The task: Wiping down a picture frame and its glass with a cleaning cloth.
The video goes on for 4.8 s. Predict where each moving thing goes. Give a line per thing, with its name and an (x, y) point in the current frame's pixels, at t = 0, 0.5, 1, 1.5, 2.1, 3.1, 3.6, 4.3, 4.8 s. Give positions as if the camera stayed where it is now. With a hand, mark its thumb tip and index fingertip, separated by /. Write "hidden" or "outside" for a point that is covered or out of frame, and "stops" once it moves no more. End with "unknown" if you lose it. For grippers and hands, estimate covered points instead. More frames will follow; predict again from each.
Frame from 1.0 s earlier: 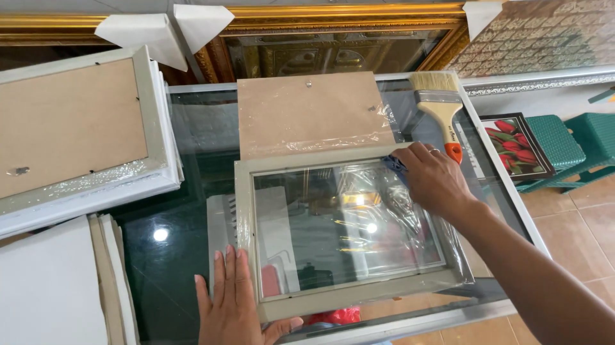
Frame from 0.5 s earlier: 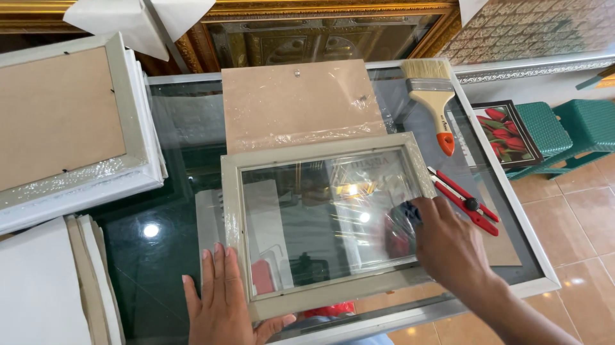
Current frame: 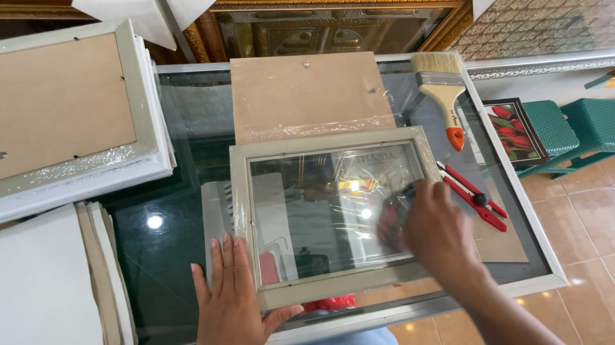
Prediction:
dark blue cleaning cloth: (406, 198) (360, 196) (282, 174) (396, 147) (403, 240) (350, 229) (327, 267) (287, 258) (265, 281)
right hand: (415, 222)/(419, 195) (367, 208)/(362, 190) (312, 190)/(289, 163) (414, 155)/(390, 130) (438, 240)/(400, 233) (371, 221)/(349, 218) (348, 265)/(323, 262) (307, 256)/(277, 256) (286, 296)/(265, 278)

